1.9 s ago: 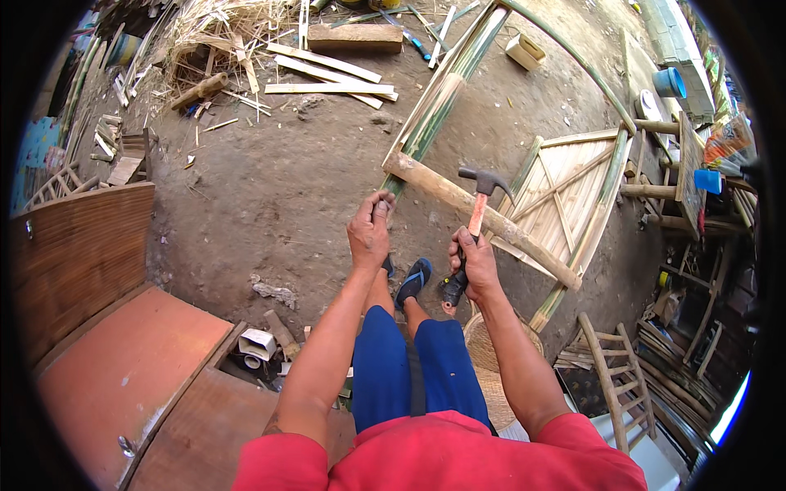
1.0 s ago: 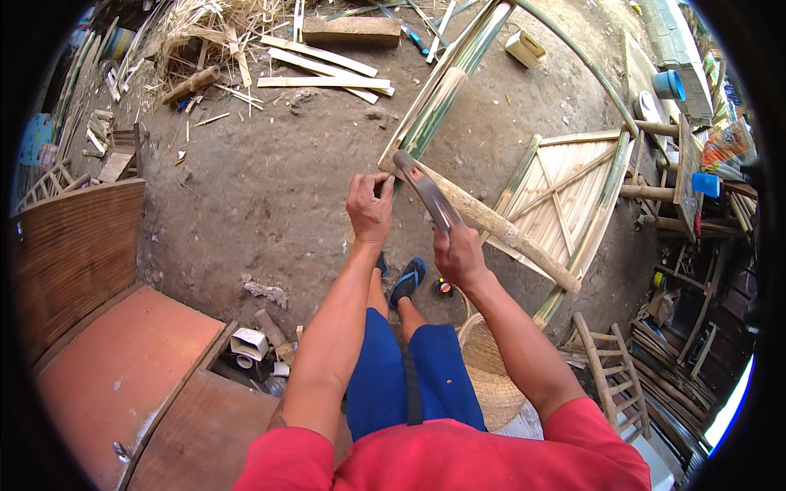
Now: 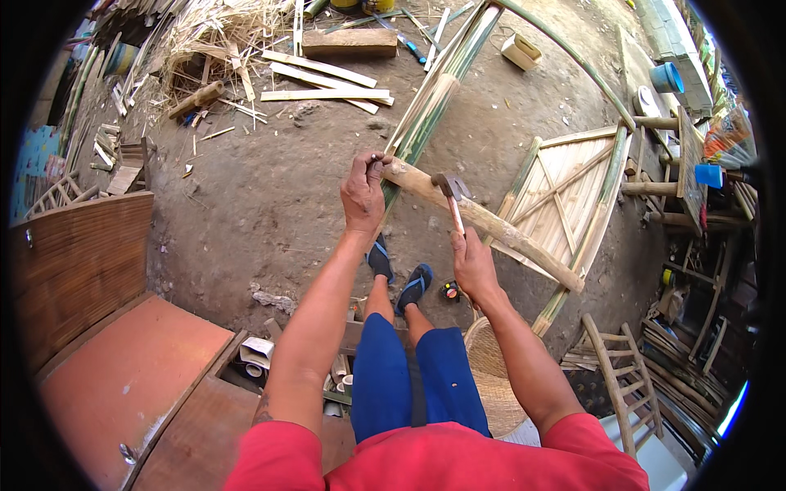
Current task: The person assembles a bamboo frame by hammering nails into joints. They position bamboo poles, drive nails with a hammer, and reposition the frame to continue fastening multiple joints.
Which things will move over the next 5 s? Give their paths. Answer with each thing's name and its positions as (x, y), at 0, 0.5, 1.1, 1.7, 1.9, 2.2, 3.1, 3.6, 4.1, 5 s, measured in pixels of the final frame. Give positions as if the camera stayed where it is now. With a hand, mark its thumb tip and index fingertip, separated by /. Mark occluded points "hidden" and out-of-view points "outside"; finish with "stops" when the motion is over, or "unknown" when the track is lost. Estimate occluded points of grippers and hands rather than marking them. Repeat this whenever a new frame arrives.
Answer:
claw hammer: (456, 215) (449, 209) (452, 184) (446, 179) (425, 195) (432, 190) (428, 201) (502, 353) (464, 429) (644, 388)
woven wicker basket: (496, 378) (496, 378) (496, 378) (496, 378) (496, 378) (496, 378) (496, 378) (496, 378) (507, 389) (652, 357)
left hand: (379, 159)/(381, 153) (389, 173)/(388, 165) (384, 183)/(380, 162) (377, 187)/(375, 159) (378, 186)/(376, 157) (378, 188)/(376, 159) (375, 189)/(371, 159) (485, 301)/(494, 295) (482, 391)/(489, 383) (623, 388)/(640, 379)
right hand: (453, 235)/(461, 240) (439, 234)/(445, 227) (433, 229)/(447, 221) (446, 216)/(447, 209) (432, 227)/(444, 223) (434, 213)/(446, 213) (437, 228)/(449, 228) (484, 360)/(482, 359) (475, 423)/(465, 427) (647, 383)/(642, 383)

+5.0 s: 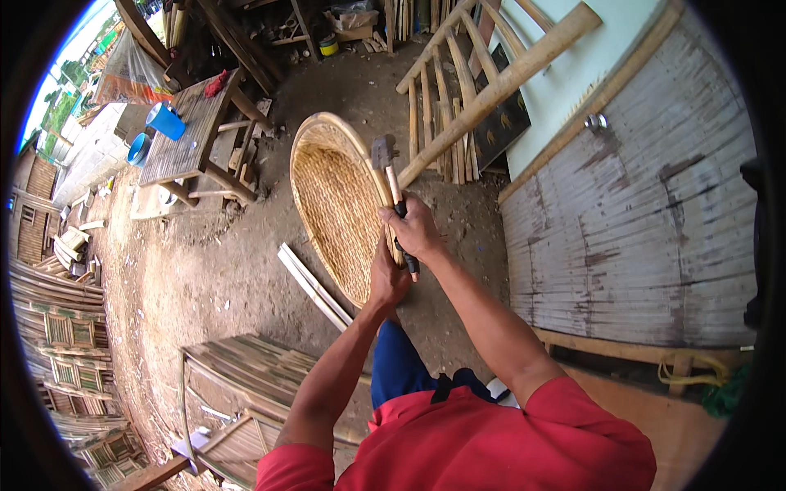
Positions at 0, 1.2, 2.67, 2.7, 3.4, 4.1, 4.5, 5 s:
claw hammer: (395, 196) (476, 106) (485, 164) (487, 166) (568, 233) (597, 288) (606, 296) (610, 287)
woven wicker basket: (344, 206) (354, 110) stops
bamboo-slat door with metal knob: (632, 221) (632, 221) (515, 462) (500, 470) (551, 414) stops
clear plastic tub of nails: hidden hidden hidden hidden (615, 295) (615, 295) (606, 298) (583, 269)
left hand: (408, 259)/(383, 222) (482, 106)/(485, 109) (483, 167)/(488, 172) (485, 171)/(488, 176) (577, 220)/(567, 238) (603, 280)/(596, 280) (598, 292)/(595, 288) (570, 253)/(571, 254)
right hand: (380, 210)/(390, 207) (544, 115)/(549, 131) (404, 275)/(407, 264) (392, 273)/(393, 262) (568, 224)/(565, 229) (600, 283)/(594, 285) (609, 289)/(604, 294) (614, 279)/(606, 287)

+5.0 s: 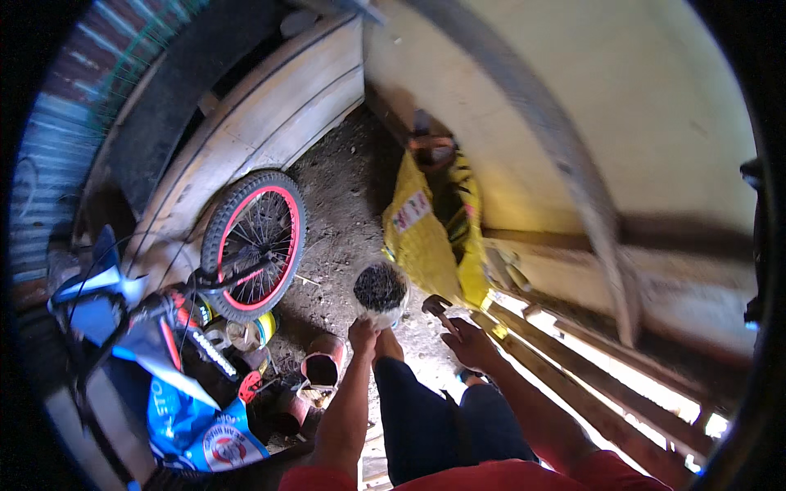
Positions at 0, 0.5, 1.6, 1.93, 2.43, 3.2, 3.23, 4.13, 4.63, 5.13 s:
claw hammer: (450, 325) (540, 452) (568, 490) outside outside outside outside (587, 483) (599, 474) (614, 472)
clear plastic tub of nails: (381, 292) (462, 408) (576, 485) outside outside outside stops
left hand: (375, 322)/(370, 314) (428, 408)/(425, 405) (589, 484)/(591, 481) outside outside outside outside (610, 454)/(610, 451) stops
right hand: (440, 336)/(448, 325) (534, 463)/(532, 451) (567, 490)/(564, 489) outside outside outside outside (589, 481)/(586, 482) (601, 473)/(597, 474) (613, 472)/(612, 473)

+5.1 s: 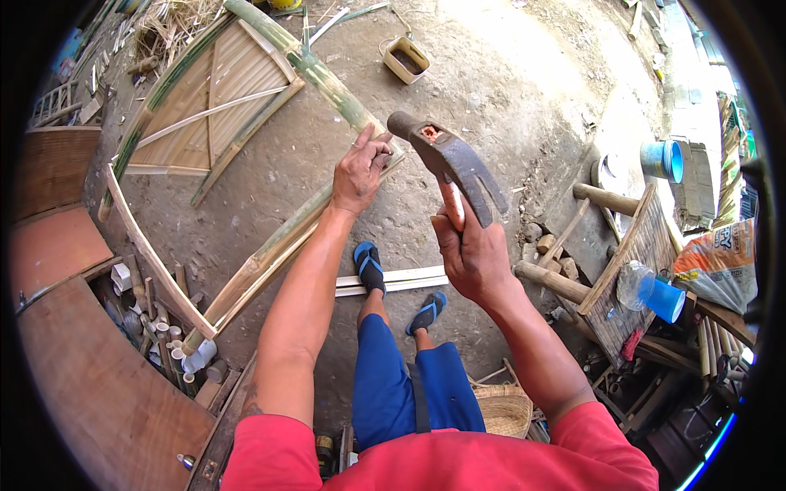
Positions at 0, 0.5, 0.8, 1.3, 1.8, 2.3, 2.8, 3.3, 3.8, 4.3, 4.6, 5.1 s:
claw hammer: (451, 184) (424, 179) (426, 176) (417, 187) (442, 181) (428, 175) (420, 107) outside outside outside outside outside
left hand: (385, 155)/(384, 151) (385, 158)/(385, 150) (383, 157)/(388, 146) (367, 160)/(382, 126) (366, 161)/(382, 125) (365, 164)/(381, 127) (392, 140)/(382, 114) (238, 29)/(236, 32) (226, 12)/(226, 16) (230, 6)/(228, 8) stops
right hand: (432, 216)/(447, 208) (427, 205)/(442, 204) (426, 206)/(442, 207) (418, 215)/(427, 213) (419, 201)/(431, 199) (423, 206)/(435, 202) (402, 108)/(409, 121) outside/(296, 5) outside outside outside outside

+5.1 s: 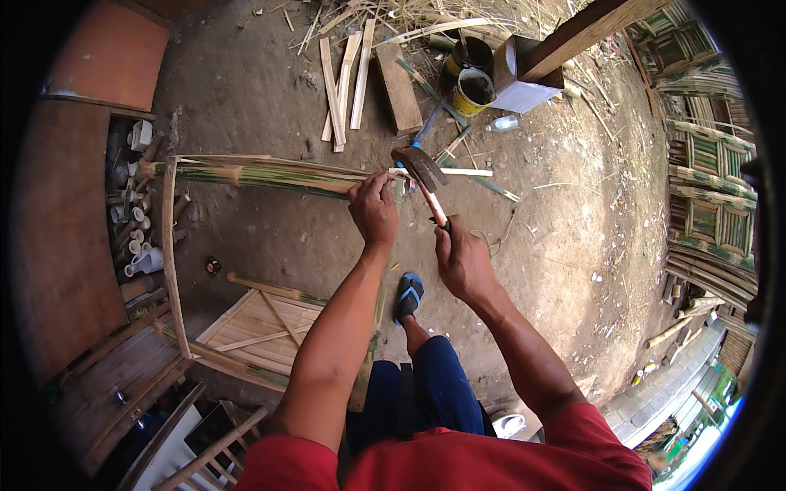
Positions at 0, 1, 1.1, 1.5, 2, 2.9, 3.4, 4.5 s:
claw hammer: (431, 196) (419, 213) (424, 198) (436, 215) (439, 215) outside outside outside
left hand: (391, 179)/(390, 174) (398, 241)/(373, 212) (397, 242)/(371, 211) (397, 240)/(373, 210) (398, 236)/(371, 204) (436, 490)/(443, 485) outside outside
right hand: (438, 236)/(447, 229) (427, 245)/(435, 241) (427, 237)/(436, 234) (426, 235)/(437, 234) (440, 248)/(451, 249) outside outside outside

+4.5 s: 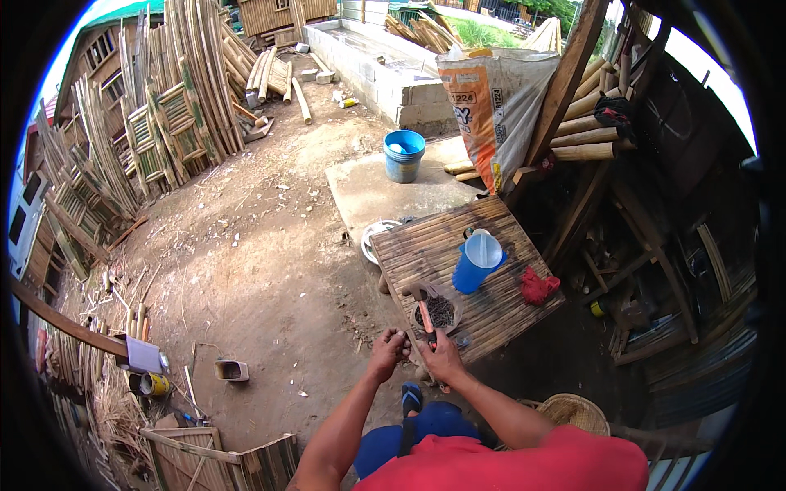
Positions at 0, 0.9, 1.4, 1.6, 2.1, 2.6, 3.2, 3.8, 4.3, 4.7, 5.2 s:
claw hammer: (427, 322) outside outside outside outside outside outside outside outside outside outside
left hand: (400, 331)/(403, 332) outside outside outside outside outside outside outside outside outside outside
right hand: (420, 341)/(429, 336) outside outside outside outside outside outside outside outside outside outside

